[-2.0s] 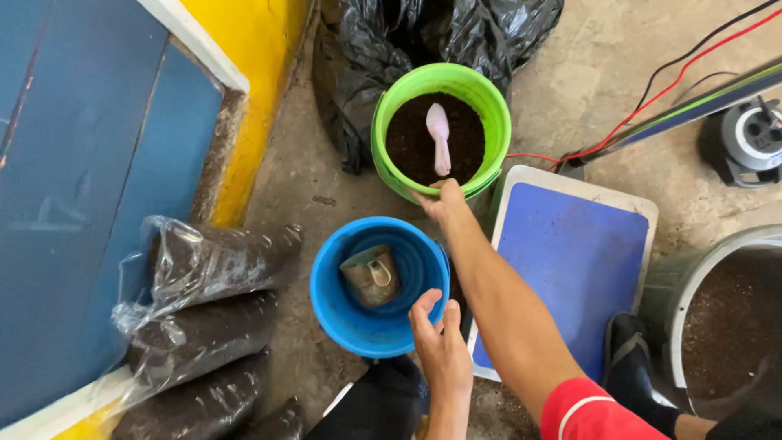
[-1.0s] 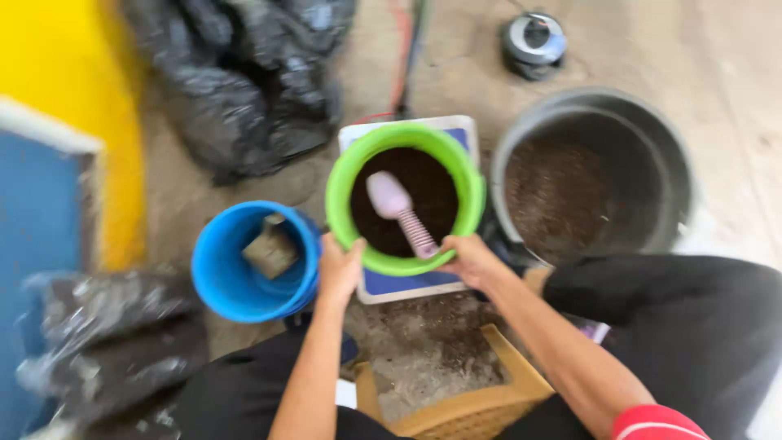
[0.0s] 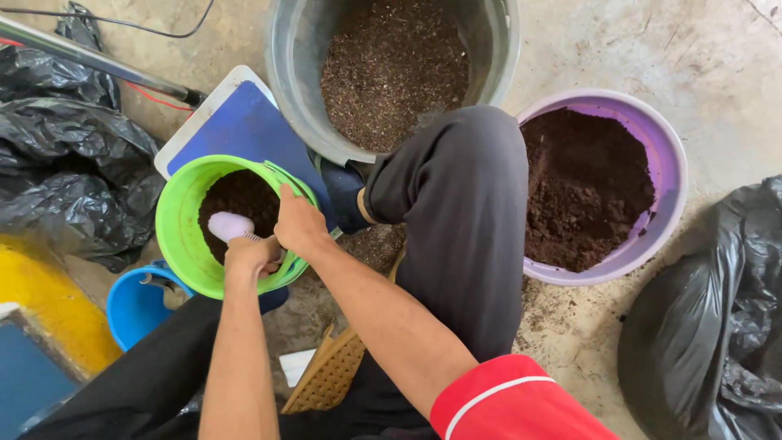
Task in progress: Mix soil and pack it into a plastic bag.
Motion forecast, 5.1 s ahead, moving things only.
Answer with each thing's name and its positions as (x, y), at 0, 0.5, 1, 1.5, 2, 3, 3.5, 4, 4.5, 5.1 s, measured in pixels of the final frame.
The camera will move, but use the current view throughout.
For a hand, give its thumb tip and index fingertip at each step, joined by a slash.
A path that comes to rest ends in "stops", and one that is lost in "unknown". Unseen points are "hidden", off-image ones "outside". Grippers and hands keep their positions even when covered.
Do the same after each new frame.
green plastic bucket of soil: (236, 226) (246, 216) (254, 213) (255, 206) (260, 207) (262, 207) (260, 207) (257, 213) (262, 212) (270, 217)
pale pink plastic scoop: (241, 232) (189, 242) (250, 190) (218, 207) (256, 202) (227, 203) (264, 202) (269, 185) (232, 199) (230, 229)
left hand: (277, 239)/(268, 254) (178, 268)/(161, 272) (247, 187)/(236, 195) (208, 222)/(202, 224) (250, 216)/(241, 218) (215, 220)/(206, 225) (255, 220)/(245, 218) (264, 196)/(260, 202) (223, 213)/(217, 217) (215, 238)/(207, 241)
right hand: (285, 220)/(287, 196) (290, 179)/(295, 164) (310, 185)/(312, 173) (296, 167)/(305, 155) (309, 168)/(301, 151) (292, 160)/(296, 138) (306, 166)/(298, 145) (305, 188)/(302, 157) (294, 190)/(309, 152) (292, 174)/(286, 132)

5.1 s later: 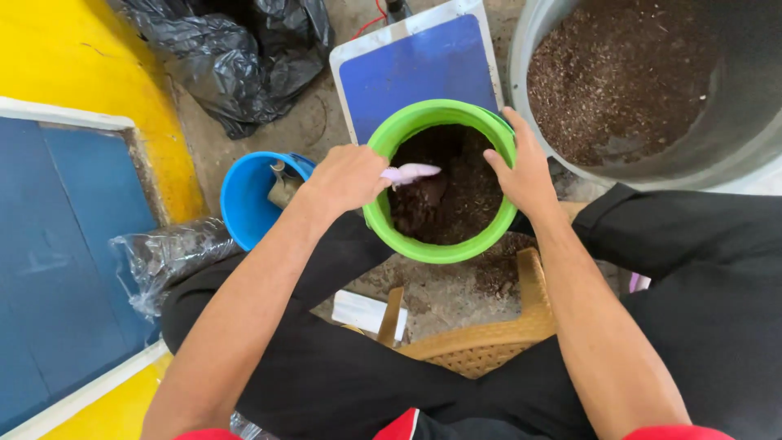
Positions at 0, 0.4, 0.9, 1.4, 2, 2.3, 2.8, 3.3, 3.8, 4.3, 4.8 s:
green plastic bucket of soil: (441, 181) (437, 162) (435, 165) (447, 166) (444, 170) (428, 172) (445, 194) (415, 188) (418, 182) (442, 157) (429, 148)
pale pink plastic scoop: (401, 175) (422, 156) (445, 136) (418, 158) (428, 163) (431, 143) (409, 185) (428, 169) (425, 150) (413, 137) (420, 156)
left hand: (387, 179)/(375, 176) (443, 143)/(436, 146) (442, 133)/(425, 140) (399, 159)/(388, 156) (410, 173)/(402, 170) (422, 152)/(408, 153) (396, 190)/(383, 189) (415, 181)/(403, 177) (424, 156)/(413, 155) (397, 149)/(390, 146) (406, 163)/(402, 159)
right hand: (489, 150)/(510, 106) (496, 169)/(511, 162) (480, 173)/(518, 160) (495, 140)/(513, 120) (499, 156)/(508, 132) (478, 174)/(510, 159) (498, 167)/(516, 147) (488, 175)/(498, 163) (470, 189)/(508, 153) (501, 142)/(535, 117) (492, 150)/(511, 129)

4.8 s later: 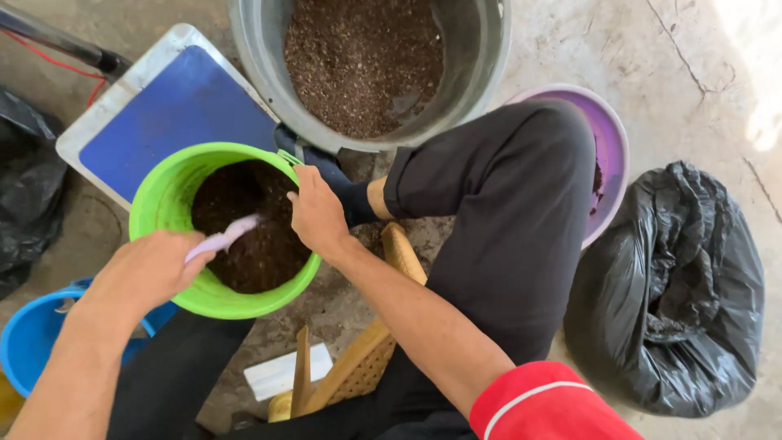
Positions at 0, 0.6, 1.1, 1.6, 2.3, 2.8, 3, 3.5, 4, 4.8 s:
green plastic bucket of soil: (226, 230) (224, 250) (229, 250) (233, 256) (236, 247) (236, 250) (227, 246) (235, 250) (229, 253) (227, 255)
pale pink plastic scoop: (222, 240) (223, 207) (243, 214) (242, 214) (199, 235) (243, 243) (195, 268) (258, 212) (213, 223) (173, 261)
left hand: (210, 256)/(205, 253) (228, 205)/(217, 201) (218, 195)/(219, 216) (214, 208)/(221, 224) (137, 248)/(153, 256) (210, 239)/(218, 256) (135, 280)/(149, 293) (225, 186)/(232, 201) (166, 223)/(176, 239) (105, 264)/(120, 280)
right hand: (292, 198)/(297, 172) (297, 227)/(311, 206) (297, 209)/(301, 190) (296, 230)/(318, 210) (290, 221)/(306, 197) (309, 222)/(310, 192) (285, 201)/(282, 171) (314, 232)/(320, 215) (282, 234)/(306, 197) (277, 207)/(293, 176)

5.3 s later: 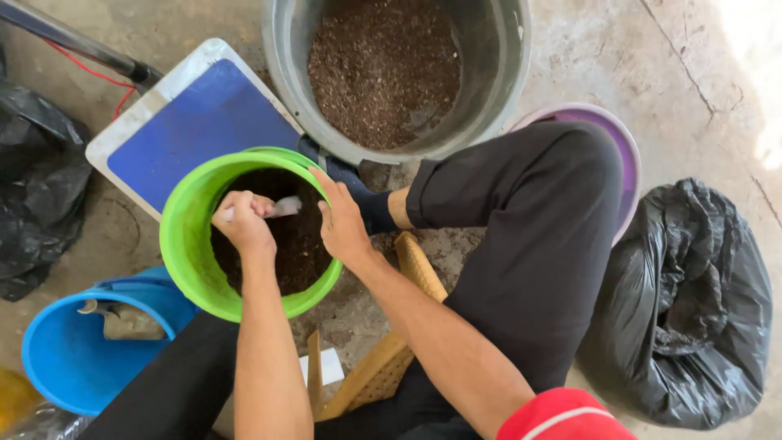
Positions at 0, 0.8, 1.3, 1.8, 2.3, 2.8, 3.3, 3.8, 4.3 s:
pale pink plastic scoop: (274, 209) (292, 199) (242, 196) (253, 222) (289, 199) (224, 229) (294, 206) (222, 191) (249, 248)
left hand: (249, 194)/(252, 209) (268, 176)/(271, 193) (200, 186)/(203, 199) (220, 209)/(221, 225) (258, 174)/(266, 184) (164, 225)/(171, 245) (277, 184)/(281, 197) (169, 190)/(176, 202) (229, 218)/(231, 238)
right hand: (323, 205)/(313, 167) (333, 207)/(338, 199) (312, 213)/(332, 184) (309, 187)/(310, 168) (326, 211)/(335, 186) (299, 180)/(303, 153) (327, 203)/(322, 179) (304, 221)/(332, 191) (297, 188)/(295, 169)

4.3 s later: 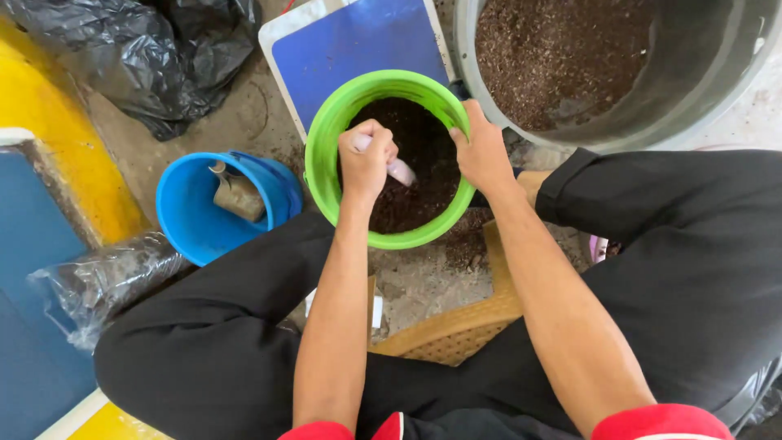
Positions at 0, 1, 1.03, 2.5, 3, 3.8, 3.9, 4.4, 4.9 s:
green plastic bucket of soil: (392, 159) (405, 143) (405, 148) (390, 162) (401, 143) (401, 158) (405, 152) (405, 151) (401, 164)
pale pink plastic scoop: (392, 166) (404, 112) (409, 113) (391, 169) (436, 138) (444, 137) (457, 146) (421, 116) (440, 181)
left hand: (387, 132)/(383, 151) (392, 93)/(390, 116) (400, 92)/(400, 113) (376, 138)/(372, 157) (419, 104)/(422, 118) (451, 118)/(450, 132) (452, 115)/(448, 131) (397, 76)/(397, 101) (452, 144)/(444, 160)
right hand: (452, 129)/(458, 111) (467, 135)/(517, 109) (459, 146)/(511, 117) (453, 147)/(455, 102) (476, 166)/(490, 143) (478, 175)/(490, 137) (476, 172)/(490, 137) (450, 160)/(503, 134) (480, 162)/(487, 117)

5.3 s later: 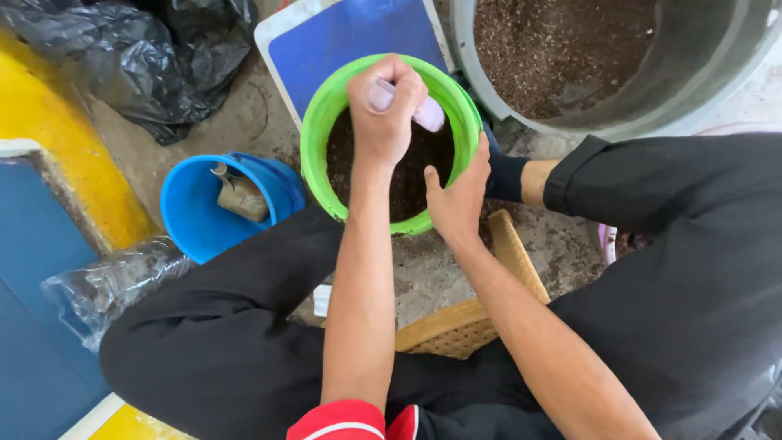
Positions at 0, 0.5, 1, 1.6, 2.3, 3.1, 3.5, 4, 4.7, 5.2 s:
green plastic bucket of soil: (392, 144) (392, 140) (366, 136) (368, 141) (370, 169) (436, 194) stops
pale pink plastic scoop: (415, 108) (429, 146) (456, 164) stops
left hand: (416, 75)/(412, 99) (441, 120)/(433, 132) (408, 236)/(403, 186) (292, 123)/(239, 75) (213, 166)/(283, 82) (214, 186)/(281, 107) (192, 187)/(199, 138) (429, 274)/(421, 249) (382, 230)/(371, 211) (411, 261)/(419, 256)
right hand: (430, 170)/(490, 130) (462, 171)/(482, 129) (445, 159)/(467, 116) (440, 165)/(462, 123) (428, 172)/(464, 143) (352, 229)/(379, 153) (409, 136)/(411, 116) (502, 60)/(488, 36) (507, 57)/(497, 38) (505, 94)/(486, 82)

